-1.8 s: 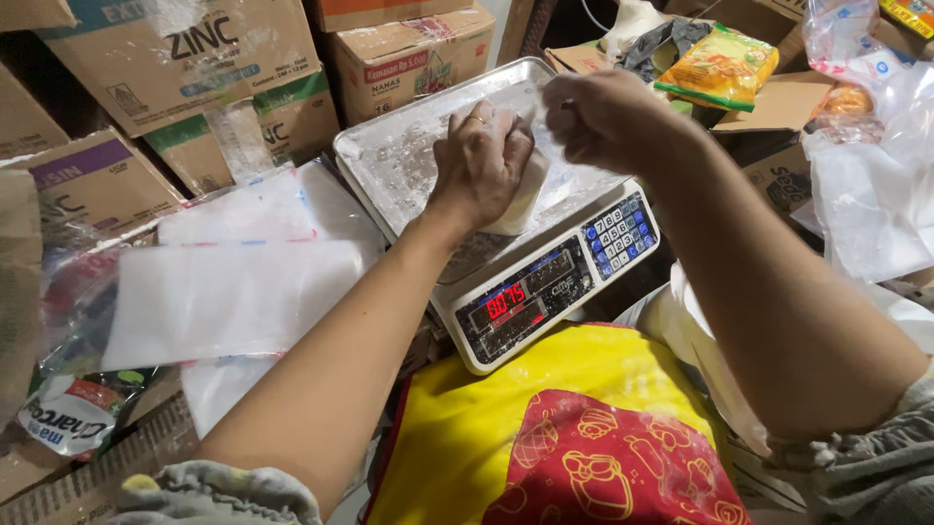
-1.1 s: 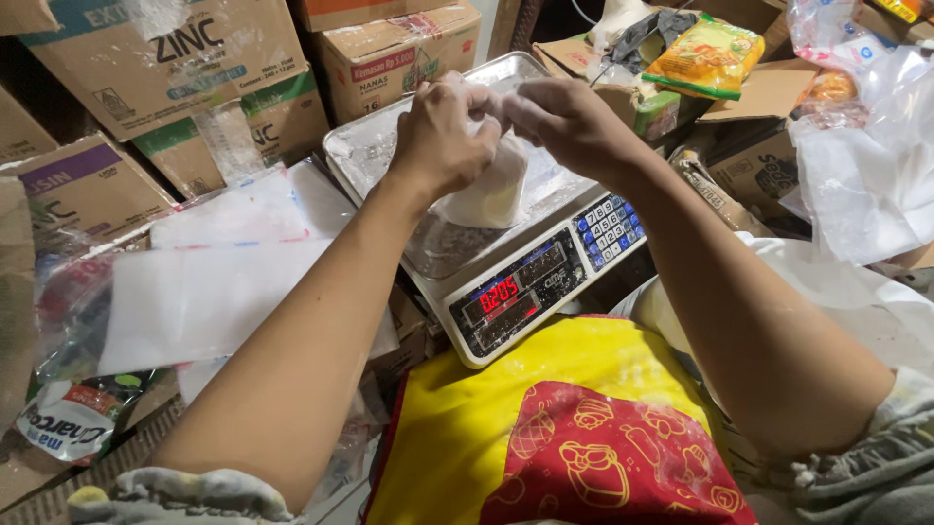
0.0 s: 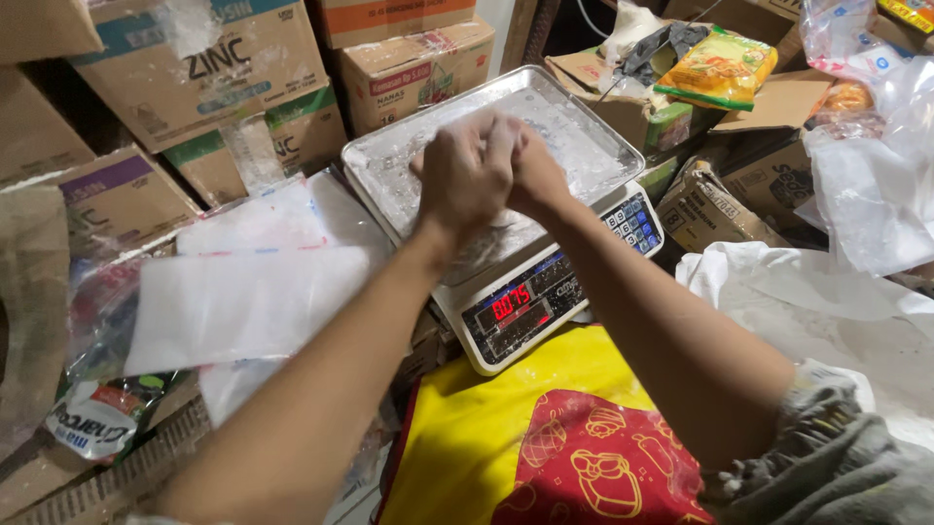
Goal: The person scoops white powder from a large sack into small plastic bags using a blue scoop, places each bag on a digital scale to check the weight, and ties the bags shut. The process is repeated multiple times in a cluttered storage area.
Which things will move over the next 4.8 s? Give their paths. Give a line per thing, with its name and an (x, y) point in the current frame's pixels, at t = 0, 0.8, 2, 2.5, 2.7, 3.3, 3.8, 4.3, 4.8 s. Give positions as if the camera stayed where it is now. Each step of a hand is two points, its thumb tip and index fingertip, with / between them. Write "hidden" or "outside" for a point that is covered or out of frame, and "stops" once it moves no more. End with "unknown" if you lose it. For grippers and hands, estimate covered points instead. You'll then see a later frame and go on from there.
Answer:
knotted plastic bag of white powder: (493, 230) (651, 283) outside outside stops
left hand: (509, 119)/(521, 145) (735, 159)/(708, 186) outside outside outside outside outside outside (776, 330)/(789, 354)
right hand: (465, 163)/(472, 139) (701, 304)/(647, 288) outside outside outside outside outside outside (780, 432)/(775, 383)

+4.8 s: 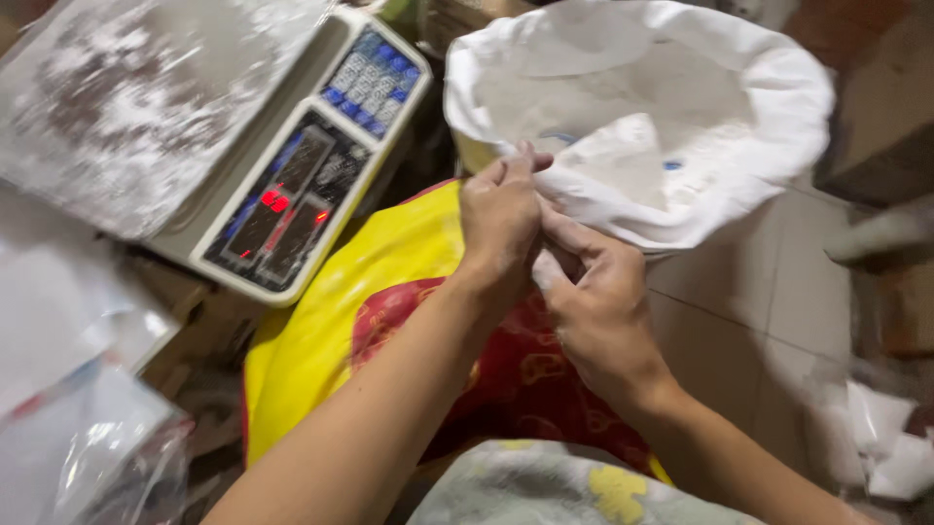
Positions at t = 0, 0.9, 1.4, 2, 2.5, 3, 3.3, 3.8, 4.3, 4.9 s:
open clear plastic bag: hidden hidden (24, 323) (180, 292) (276, 273) (343, 196) (436, 155) (413, 187) (433, 181) (382, 149)
clear plastic scooping cup: (616, 160) (616, 160) (616, 160) (616, 160) (616, 160) (616, 160) (616, 160) (588, 158) (564, 180) (571, 145)
left hand: (526, 145)/(553, 163) (109, 365)/(9, 361) outside (136, 339)/(134, 331) (220, 240)/(247, 236) (288, 169)/(290, 179) (390, 144)/(387, 133) (510, 176)/(523, 156) (519, 210)/(519, 217) (446, 162)/(458, 131)
right hand: (532, 248)/(519, 201) (117, 305)/(161, 328) (132, 238)/(122, 300) (227, 229)/(232, 222) (305, 245)/(295, 243) (402, 142)/(393, 138) (444, 184)/(432, 122) (576, 176)/(637, 106) (544, 177)/(602, 156) (562, 132)/(568, 152)

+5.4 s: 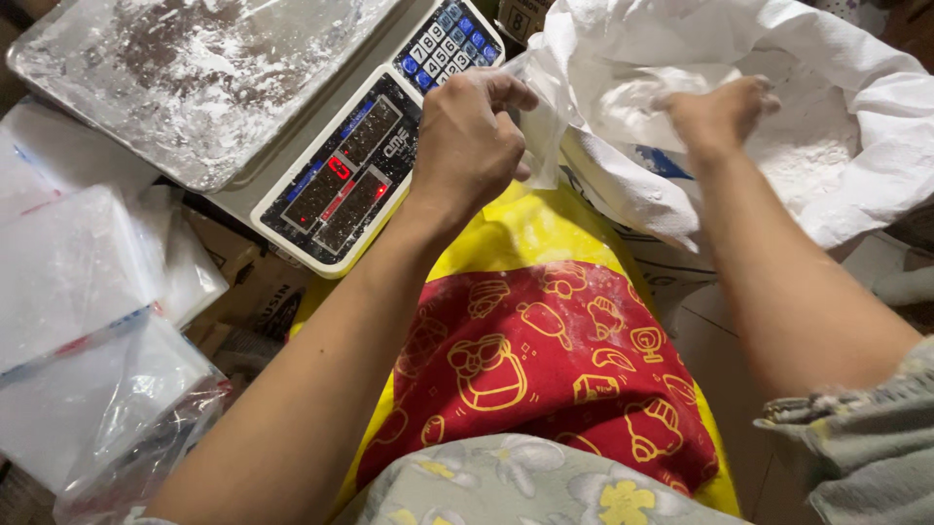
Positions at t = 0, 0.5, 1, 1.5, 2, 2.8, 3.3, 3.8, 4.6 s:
open clear plastic bag: (537, 139) (531, 147) (539, 148) (547, 155) (544, 151) (652, 111) (670, 134) (658, 140) (654, 175)
clear plastic scooping cup: (664, 105) (623, 120) (632, 133) (637, 134) (663, 119) (790, 37) (762, 38) (755, 44) (743, 67)
left hand: (498, 111)/(531, 103) (490, 131)/(517, 114) (502, 118)/(522, 89) (516, 111)/(533, 80) (535, 96)/(547, 55) (704, 30)/(721, 15) (680, 72)/(683, 60) (673, 72)/(687, 56) (666, 111)/(675, 88)
right hand: (658, 96)/(755, 88) (608, 131)/(637, 133) (673, 142)/(666, 146) (683, 140)/(678, 144) (739, 105)/(732, 115) outside (752, 2)/outside (750, 6)/outside (728, 58)/(778, 0)

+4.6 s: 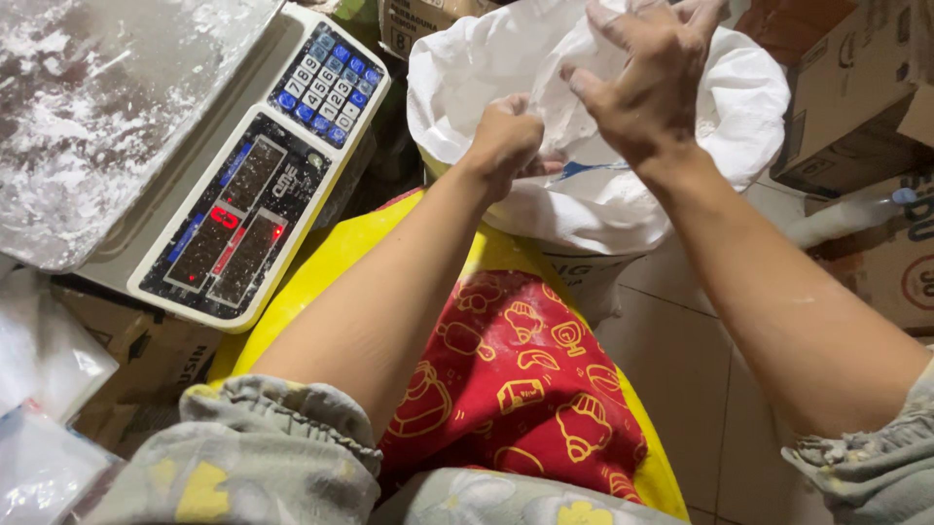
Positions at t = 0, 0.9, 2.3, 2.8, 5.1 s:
open clear plastic bag: (546, 182) (544, 163) (536, 152) (518, 159) (101, 76)
clear plastic scooping cup: (584, 80) (598, 54) (625, 41) (580, 140) hidden
left hand: (541, 123)/(549, 101) (540, 117)/(529, 64) (513, 123)/(516, 53) (500, 130)/(508, 73) outside
right hand: (571, 73)/(598, 19) (594, 37)/(620, 11) (680, 7)/outside (573, 102)/(595, 88) outside

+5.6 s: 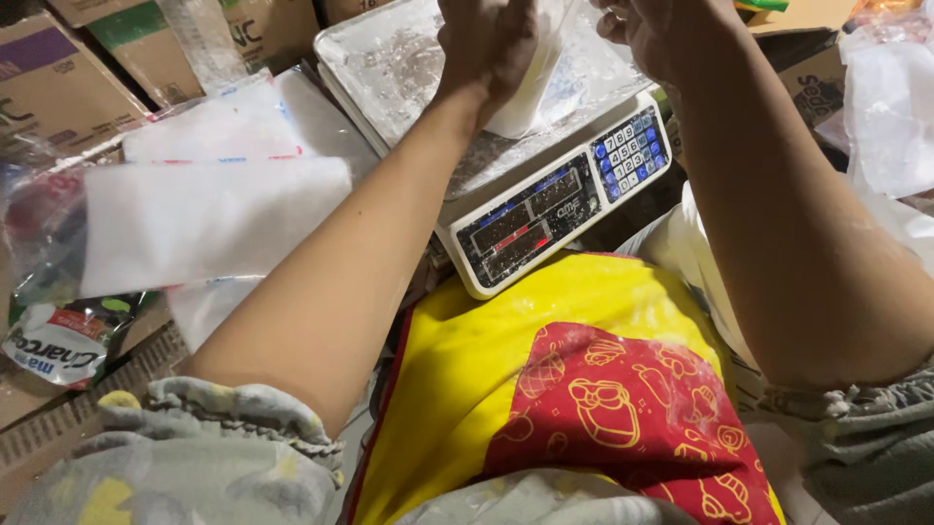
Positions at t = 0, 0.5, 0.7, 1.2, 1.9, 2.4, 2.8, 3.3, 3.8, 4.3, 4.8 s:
open clear plastic bag: (534, 80) (520, 59) (520, 59) (517, 43) (519, 62) stops
blue plastic scoop: (786, 301) (786, 301) (786, 301) (786, 301) (786, 301) (786, 301) (786, 301) (786, 301) (760, 293) (826, 266) (820, 254)
left hand: outside (554, 68)/(445, 0) (566, 87)/(444, 13) (541, 97)/(477, 31) (520, 124)/(428, 81) (656, 192)/(646, 155) (775, 310)/(791, 276) (747, 333)/(775, 309) (739, 331)/(780, 303) (745, 342)/(793, 295) (754, 330)/(792, 285)

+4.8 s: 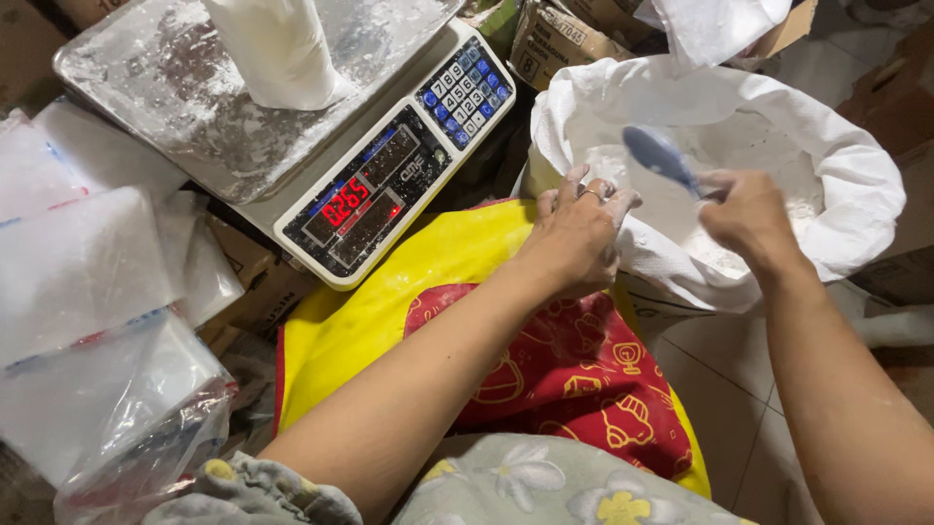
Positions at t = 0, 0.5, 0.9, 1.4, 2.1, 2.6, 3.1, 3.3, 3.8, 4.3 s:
open clear plastic bag: (277, 47) (277, 47) (277, 47) outside outside outside (264, 20) stops
blue plastic scoop: (661, 157) (659, 130) (559, 38) outside outside outside outside outside hidden hidden
left hand: (614, 249)/(635, 195) (595, 243)/(612, 182) (534, 172)/(521, 121) (338, 56)/outside (309, 46)/outside (302, 50)/outside (276, 83)/(173, 8) (260, 75)/(166, 12) (263, 87)/(200, 22) (269, 99)/(210, 37)
right hand: (713, 206)/(700, 175) (713, 183)/(703, 158) (651, 108)/(637, 87) outside outside outside outside outside outside outside

